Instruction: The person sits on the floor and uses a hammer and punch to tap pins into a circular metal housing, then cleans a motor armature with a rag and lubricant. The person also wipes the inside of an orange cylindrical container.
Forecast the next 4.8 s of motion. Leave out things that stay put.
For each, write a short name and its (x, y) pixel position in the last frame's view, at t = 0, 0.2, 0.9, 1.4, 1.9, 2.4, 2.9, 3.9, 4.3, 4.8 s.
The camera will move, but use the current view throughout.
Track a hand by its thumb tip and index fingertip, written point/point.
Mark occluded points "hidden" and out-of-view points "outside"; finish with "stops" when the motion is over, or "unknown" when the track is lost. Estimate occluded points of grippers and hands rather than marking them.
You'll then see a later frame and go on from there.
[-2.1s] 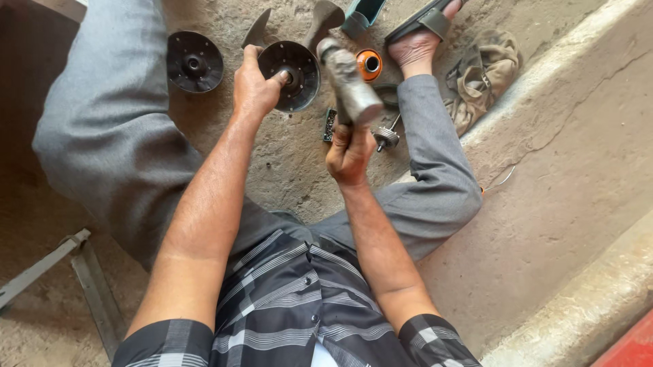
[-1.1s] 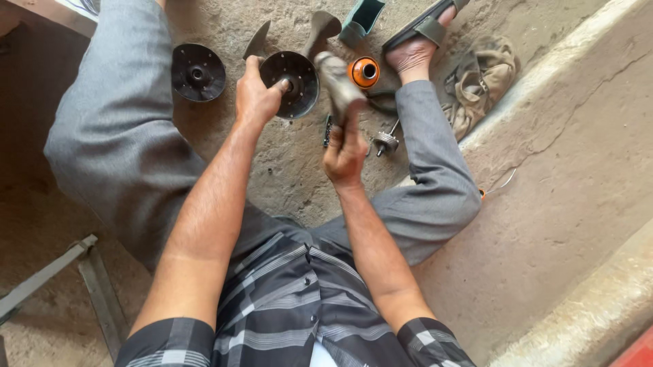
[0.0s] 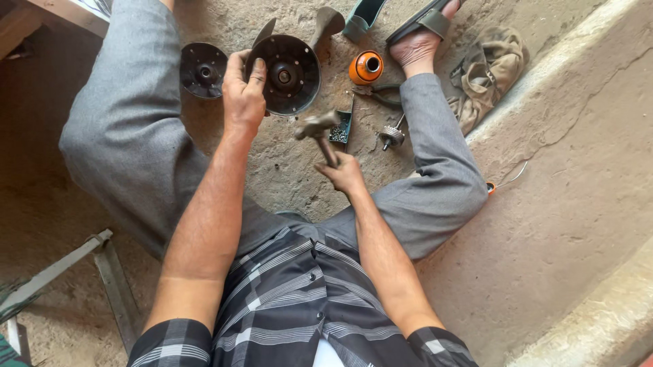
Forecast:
ball-peen hammer: (323, 141) (301, 152) (303, 161) stops
round black metal housing: (284, 75) (277, 72) (294, 86) (294, 81) (288, 79) (289, 78) (289, 78) (290, 80) (300, 89) (304, 93)
thin metal punch rod: (351, 114) (351, 114) (356, 111) (367, 84) (341, 106) (337, 97) (335, 99) (337, 101) (327, 96) (311, 107)
left hand: (261, 61)/(258, 58) (264, 70)/(252, 66) (292, 106)/(282, 68) (291, 98)/(279, 73) (285, 95)/(273, 73) (286, 96)/(276, 76) (286, 96)/(275, 76) (289, 99)/(275, 75) (299, 102)/(286, 79) (298, 104)/(287, 85)
right hand: (316, 164)/(329, 167) (296, 174)/(310, 175) (341, 147)/(354, 139) (380, 142)/(380, 129) (344, 156)/(345, 141) (341, 150)/(340, 136) (345, 153)/(344, 140) (350, 152)/(347, 140) (313, 153)/(318, 124) (270, 165)/(274, 138)

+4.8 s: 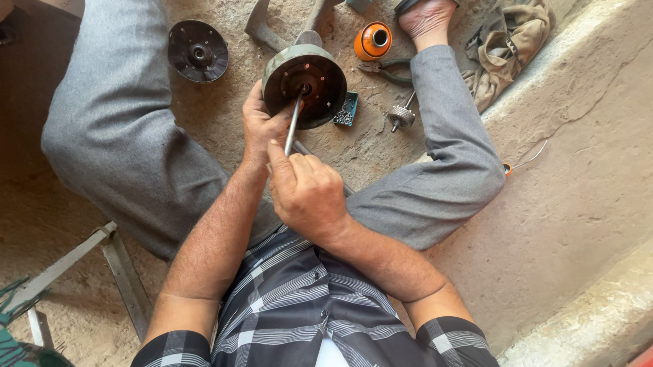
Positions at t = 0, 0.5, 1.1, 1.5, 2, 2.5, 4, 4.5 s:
round black metal housing: (304, 87) (305, 86) (233, 86) (252, 102) (248, 104) (249, 95) (424, 66) (431, 95)
thin metal punch rod: (292, 131) (320, 125) (337, 119) (321, 133) (341, 153) stops
left hand: (298, 99)/(286, 79) (301, 101)/(290, 77) (234, 87)/(223, 77) (244, 92)/(242, 92) (247, 103)/(237, 99) (248, 101)/(235, 94) (240, 237)/(224, 236) (141, 188)/(135, 188)
right hand: (269, 169)/(272, 140) (319, 154)/(318, 139) (355, 142)/(347, 132) (331, 163)/(334, 156) (304, 216)/(299, 210) (291, 187)/(292, 183) (454, 53)/(423, 39) (469, 87)/(448, 73)

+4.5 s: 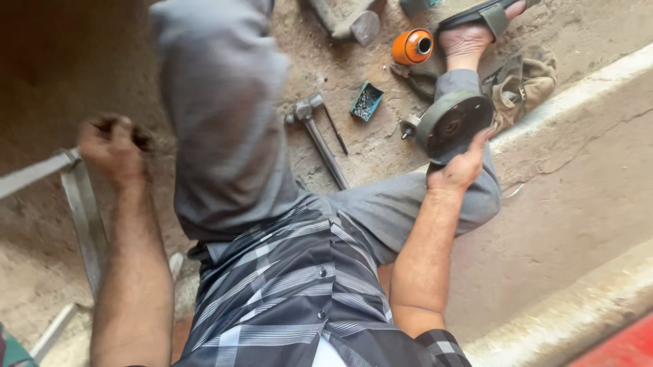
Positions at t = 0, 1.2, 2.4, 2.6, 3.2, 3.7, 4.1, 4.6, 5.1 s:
round black metal housing: (454, 127) (374, 122) (363, 111) (388, 119) (367, 109) outside hidden hidden hidden
round black metal housing: (309, 10) (309, 10) (302, 16) (340, 45) (334, 122) outside hidden hidden hidden
left hand: (124, 120)/(117, 119) outside (283, 42)/(270, 28) (307, 63)/(306, 42) (326, 122)/(326, 92) outside outside outside (242, 14)/outside
right hand: (492, 134)/(474, 113) (408, 129)/(402, 124) (379, 115)/(379, 108) (409, 126)/(407, 115) (397, 117)/(394, 90) (357, 166)/(363, 105) (389, 134)/(381, 130) (444, 112)/(437, 105) (411, 120)/(427, 118)

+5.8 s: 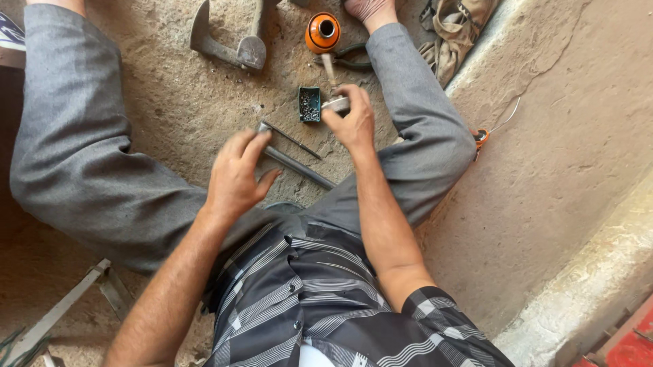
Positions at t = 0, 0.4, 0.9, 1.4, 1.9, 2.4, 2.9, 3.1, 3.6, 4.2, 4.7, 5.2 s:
motor armature with shaft: (336, 103) (292, 131) (236, 132) (235, 137) (238, 140) (227, 135) (232, 136) (232, 136) (238, 134) (246, 143) (255, 163) (257, 197)
orange cylindrical container: (322, 33) (322, 33) (323, 31) (326, 48) (325, 42) (288, 66) (270, 89) stops
left hand: (278, 173)/(267, 133) (312, 157)/(301, 96) (263, 148)/(235, 107) (262, 153)/(229, 111) (265, 155)/(233, 115) (253, 145)/(225, 115) (256, 147)/(230, 119) (257, 148)/(232, 118) (266, 154)/(236, 108) (259, 159)/(248, 101) (259, 172)/(267, 127) (272, 224)/(267, 147)
right hand: (329, 111)/(340, 94) (305, 154)/(319, 102) (321, 62)/(329, 29) (313, 70)/(343, 54) (316, 69)/(342, 52) (292, 93)/(295, 74) (292, 109)/(286, 86) (300, 108)/(292, 85) (283, 121)/(279, 106) (280, 143)/(280, 124) (291, 167)/(292, 146) (301, 200)/(304, 194)

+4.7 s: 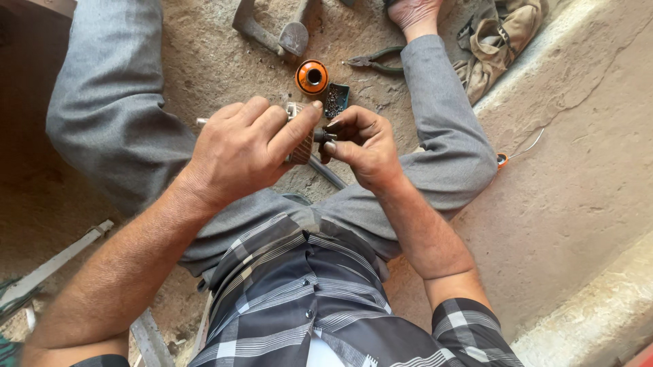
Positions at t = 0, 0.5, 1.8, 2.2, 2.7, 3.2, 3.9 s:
motor armature with shaft: (299, 136) (300, 166) (283, 163) (283, 160) (277, 162) (277, 170) (286, 141)
left hand: (295, 149)/(315, 103) (305, 199)/(315, 120) (297, 190)/(286, 124) (284, 180)/(292, 142) (286, 193)/(287, 128) (292, 179)/(294, 130) (297, 152)/(298, 124)
right hand: (329, 147)/(331, 127) (337, 178)/(344, 171) (324, 171)/(326, 146) (319, 166)/(320, 150) (312, 170)/(312, 156) (315, 173)/(316, 166) (317, 129)/(311, 113)

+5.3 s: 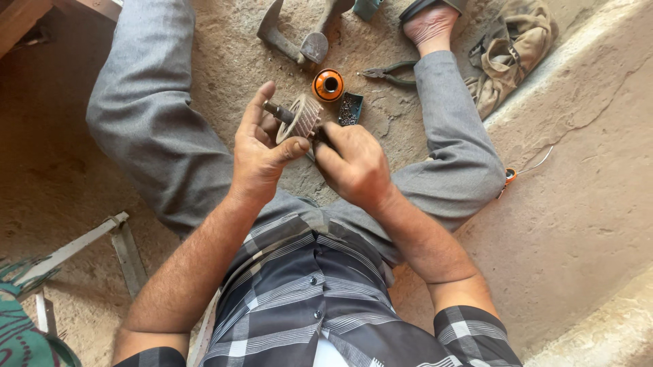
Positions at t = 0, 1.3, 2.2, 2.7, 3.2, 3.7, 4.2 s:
motor armature with shaft: (301, 120) (303, 149) (297, 150) (307, 144) (308, 145) (306, 145) (317, 146)
left hand: (305, 144)/(276, 88) (305, 188)/(304, 122) (300, 187)/(292, 117) (318, 178)/(296, 126) (315, 184)/(293, 119) (285, 127)/(305, 135) (323, 172)/(309, 134)
right hand: (319, 155)/(322, 144) (334, 164)/(334, 147) (357, 171)/(339, 145) (370, 136)/(369, 120) (352, 141)/(353, 124) (345, 139)/(345, 125) (365, 135)/(361, 127)

